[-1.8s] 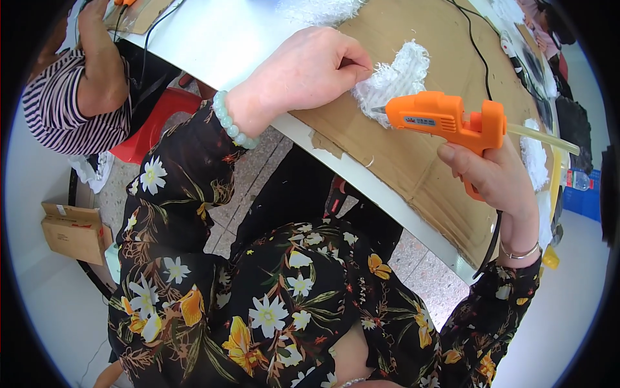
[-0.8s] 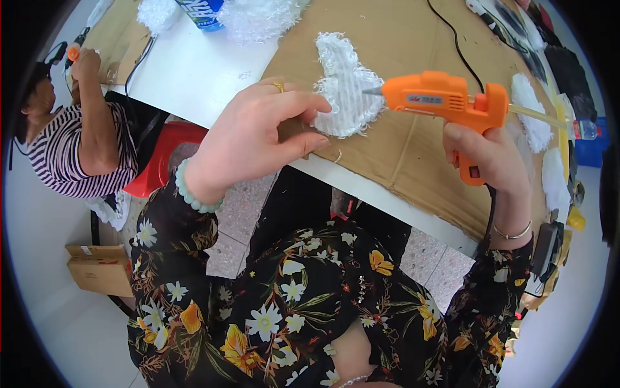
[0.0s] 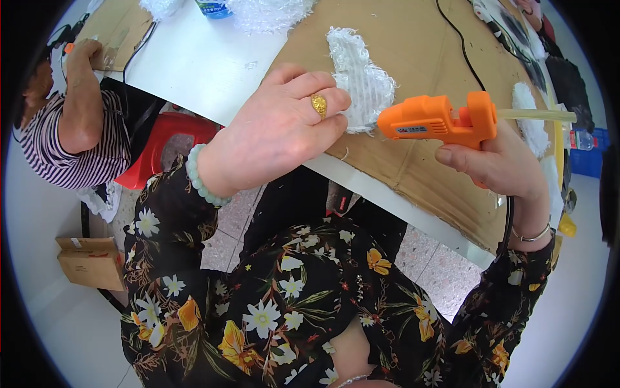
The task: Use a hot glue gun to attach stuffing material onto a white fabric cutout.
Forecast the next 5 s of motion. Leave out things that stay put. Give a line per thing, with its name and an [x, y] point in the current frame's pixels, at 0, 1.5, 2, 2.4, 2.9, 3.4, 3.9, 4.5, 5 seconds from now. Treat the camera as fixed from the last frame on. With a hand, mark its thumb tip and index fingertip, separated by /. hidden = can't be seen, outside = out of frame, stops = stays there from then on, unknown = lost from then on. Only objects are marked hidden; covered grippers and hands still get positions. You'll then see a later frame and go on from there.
orange hot glue gun: [444, 120] [430, 113] [407, 92] [415, 80] [493, 94] [482, 89] [486, 83] [484, 89] [477, 95]
fluffy white fabric cutout: [360, 81] [341, 75] [327, 61] [323, 64] [329, 69] [321, 60] [319, 59] [327, 55] [333, 60]
left hand: [320, 131]/[336, 119] [325, 127]/[323, 126] [301, 106]/[307, 105] [303, 91]/[307, 87] [315, 83]/[316, 61] [321, 70]/[320, 52] [325, 43]/[320, 32] [300, 79]/[313, 40] [304, 83]/[322, 70]
right hand: [444, 153]/[440, 127] [431, 147]/[428, 121] [409, 138]/[417, 135] [419, 127]/[414, 110] [491, 109]/[480, 123] [478, 103]/[471, 117] [482, 97]/[471, 115] [483, 100]/[473, 117] [479, 106]/[470, 122]

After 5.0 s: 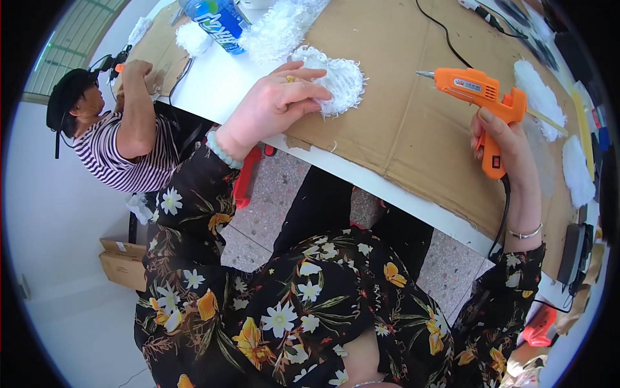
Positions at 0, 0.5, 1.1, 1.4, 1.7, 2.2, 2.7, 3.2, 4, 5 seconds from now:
fluffy white fabric cutout: [333, 81] [334, 77] [326, 79] [326, 79] [326, 79] [326, 79] [326, 79] [329, 83] [340, 69] [270, 26]
left hand: [313, 106]/[326, 92] [329, 90]/[342, 81] [270, 61]/[275, 45] [279, 82]/[284, 70] [283, 82]/[284, 65] [262, 73]/[265, 58] [277, 58]/[270, 53] [300, 62]/[290, 47] [325, 76]/[342, 57] [239, 36]/[244, 17]

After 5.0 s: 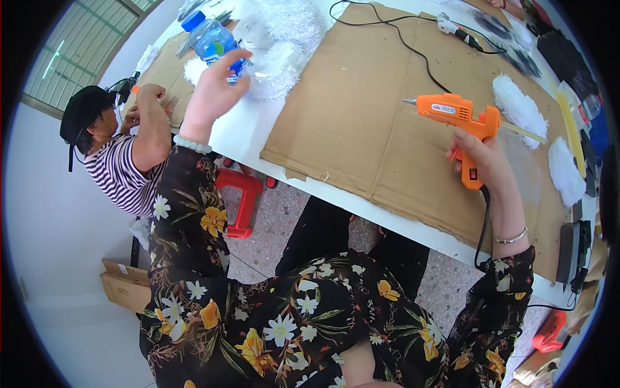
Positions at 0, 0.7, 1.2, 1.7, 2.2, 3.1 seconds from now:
orange hot glue gun: [460, 114] [418, 131] [401, 127] stops
left hand: [245, 73]/[249, 56] [257, 66]/[249, 60] [338, 101]/[357, 104] [408, 139]/[425, 145] [368, 118]/[369, 119] [279, 111]/[279, 109]
right hand: [457, 126]/[454, 136] [424, 161]/[441, 141] [421, 146]/[426, 109] [441, 153]/[448, 148] [526, 181]/[529, 192] [563, 181]/[570, 160]

